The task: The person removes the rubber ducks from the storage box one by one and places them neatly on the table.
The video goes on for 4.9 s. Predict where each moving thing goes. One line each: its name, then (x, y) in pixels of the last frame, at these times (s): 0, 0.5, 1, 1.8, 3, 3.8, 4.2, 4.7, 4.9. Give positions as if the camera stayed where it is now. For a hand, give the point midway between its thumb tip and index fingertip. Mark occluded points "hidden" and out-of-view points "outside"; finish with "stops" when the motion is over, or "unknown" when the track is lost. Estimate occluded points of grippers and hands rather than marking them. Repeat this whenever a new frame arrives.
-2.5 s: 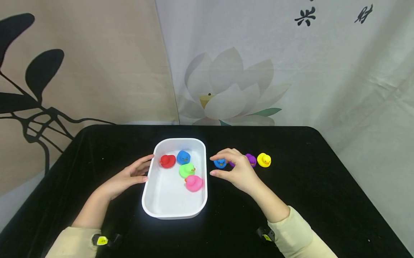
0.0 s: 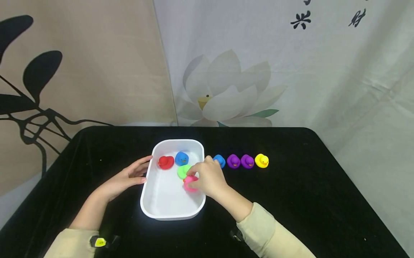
pink rubber duck: (191, 184) (190, 182) (189, 176) (201, 167) (234, 160) (254, 154) (264, 151) (274, 153) (277, 154)
right hand: (183, 179) (183, 179) (181, 176) (195, 168) (232, 160) (252, 155) (263, 152) (272, 152) (275, 152)

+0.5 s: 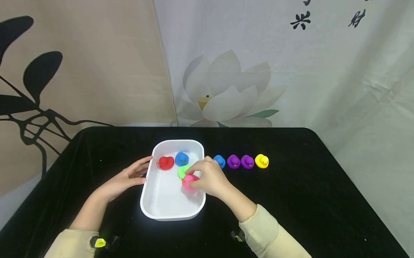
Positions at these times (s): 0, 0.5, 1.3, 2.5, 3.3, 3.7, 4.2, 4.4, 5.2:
pink rubber duck: (190, 183) (189, 177) (202, 167) (234, 160) (254, 154) (264, 151) (274, 153) (277, 154) (278, 161)
right hand: (183, 179) (181, 176) (195, 169) (232, 161) (252, 155) (263, 152) (272, 152) (275, 152) (274, 158)

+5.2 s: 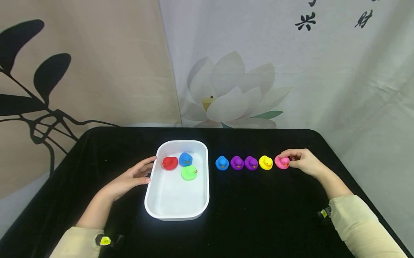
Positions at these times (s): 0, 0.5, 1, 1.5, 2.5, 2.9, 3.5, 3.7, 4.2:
right hand: (278, 160) (277, 162) (282, 158) (275, 150) (228, 152) (210, 157) (192, 163) (190, 164) (188, 167)

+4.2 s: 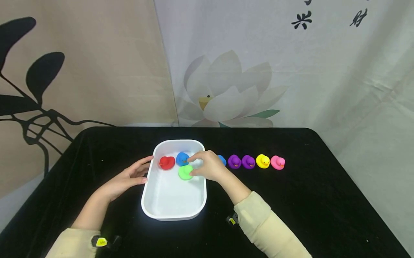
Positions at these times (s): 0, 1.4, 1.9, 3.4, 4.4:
green rubber duck: (186, 172) (186, 170) (191, 164) (238, 145) (274, 140)
right hand: (185, 167) (185, 167) (190, 161) (235, 143) (274, 137)

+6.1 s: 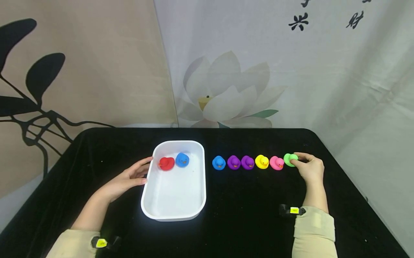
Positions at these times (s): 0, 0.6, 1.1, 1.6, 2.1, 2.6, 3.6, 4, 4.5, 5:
right hand: (290, 156) (289, 159) (290, 158) (292, 140) (274, 133) (238, 139) (190, 161) (184, 156) (179, 154) (177, 157)

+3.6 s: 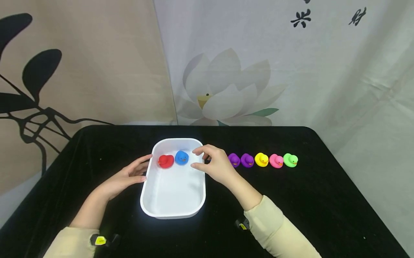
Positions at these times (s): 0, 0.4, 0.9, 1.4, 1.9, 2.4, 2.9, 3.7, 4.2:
blue rubber duck: (182, 158) (182, 158) (182, 158) (182, 158) (182, 158) (182, 157) (182, 155) (183, 150) (187, 150)
right hand: (189, 159) (183, 154) (178, 152) (176, 155) (176, 157) (176, 156) (175, 153) (177, 149) (182, 150)

